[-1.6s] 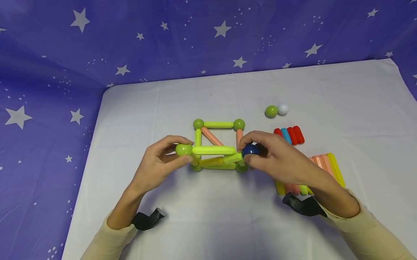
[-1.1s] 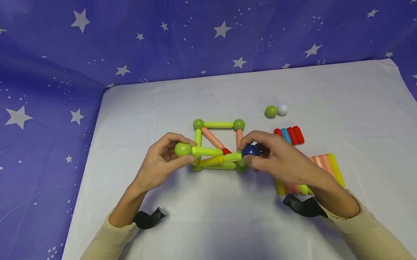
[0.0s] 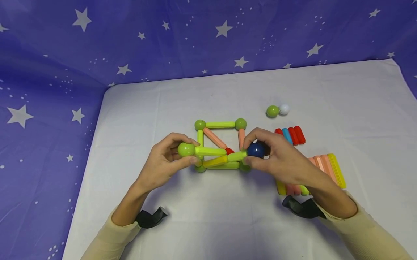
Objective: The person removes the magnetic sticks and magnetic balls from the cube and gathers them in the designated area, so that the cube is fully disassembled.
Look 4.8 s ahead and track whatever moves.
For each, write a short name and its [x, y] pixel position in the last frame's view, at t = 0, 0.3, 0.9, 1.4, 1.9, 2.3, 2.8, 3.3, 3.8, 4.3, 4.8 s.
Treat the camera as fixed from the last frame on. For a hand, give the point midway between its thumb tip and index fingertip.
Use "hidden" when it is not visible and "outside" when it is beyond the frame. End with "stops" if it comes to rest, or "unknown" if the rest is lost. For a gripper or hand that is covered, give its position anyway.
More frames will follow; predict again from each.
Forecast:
dark blue magnetic ball: [256, 150] [258, 150] [259, 158] [259, 158] [261, 154] [264, 153] [268, 151] [296, 152] [305, 148] [314, 145] [322, 137]
short lime green magnetic stick: [237, 156] [238, 155] [240, 158] [240, 161] [242, 162] [244, 163] [247, 161] [272, 152] [286, 144] [299, 135] [312, 130]
right hand: [244, 157] [246, 157] [250, 162] [249, 164] [250, 160] [252, 160] [256, 157] [285, 155] [298, 148] [307, 147] [314, 138]

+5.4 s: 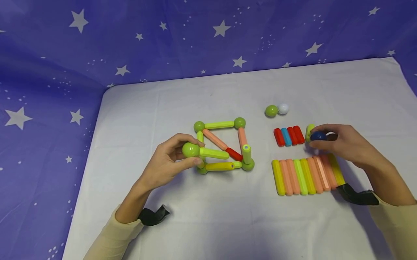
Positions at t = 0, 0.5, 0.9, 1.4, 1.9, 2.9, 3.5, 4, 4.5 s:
dark blue magnetic ball: [319, 137] [315, 117] [301, 107] [294, 109] [294, 108] [299, 112] [294, 108] stops
right hand: [310, 138] [311, 118] [298, 106] [295, 107] [294, 107] [300, 108] [296, 105] [297, 105] [293, 109]

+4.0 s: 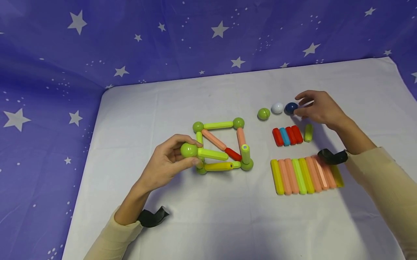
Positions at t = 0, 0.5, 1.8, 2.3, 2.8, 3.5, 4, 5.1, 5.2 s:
long lime green magnetic stick: [246, 154] [246, 154] [247, 153] [248, 149] [265, 147] [284, 155] [314, 156] [343, 168] [343, 168]
right hand: [295, 105] [291, 109] [245, 163] [247, 158] [261, 153] [281, 150] [311, 150] [338, 160] [337, 160]

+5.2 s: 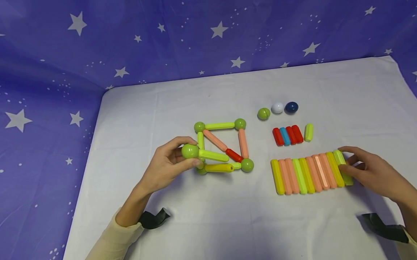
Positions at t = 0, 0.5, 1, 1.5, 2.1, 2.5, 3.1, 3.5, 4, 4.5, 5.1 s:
long lime green magnetic stick: [213, 155] [213, 156] [214, 156] [213, 156] [214, 157] [216, 155] [240, 151] [267, 154] [303, 154] [341, 157] [352, 165]
right hand: [338, 159] [334, 151] [264, 160] [220, 157] [215, 160] [217, 156] [242, 154] [265, 150] [300, 149] [337, 152] [348, 156]

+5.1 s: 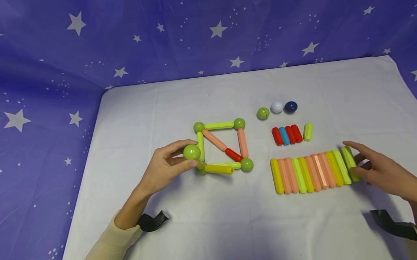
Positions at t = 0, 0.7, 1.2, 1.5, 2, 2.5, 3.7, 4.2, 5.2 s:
long yellow magnetic stick: [219, 169] [219, 169] [219, 169] [219, 169] [219, 169] [218, 167] [227, 166] [239, 165] [266, 172]
right hand: [347, 155] [344, 155] [336, 153] [297, 162] [234, 173] [220, 173] [224, 165] [234, 163] [257, 161]

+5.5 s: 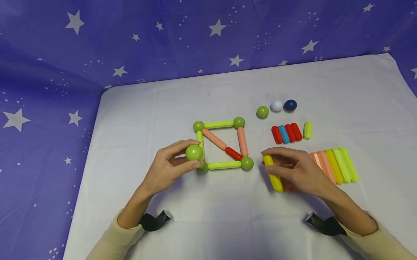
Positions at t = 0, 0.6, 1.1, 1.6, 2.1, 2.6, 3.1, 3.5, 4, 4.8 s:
long yellow magnetic stick: [273, 173] [294, 168] [327, 162] [353, 161] [358, 164] [358, 163] [354, 161] stops
right hand: [265, 162] [286, 161] [320, 156] [346, 151] [352, 156] [353, 154] [348, 150] [293, 157] [248, 159] [192, 158]

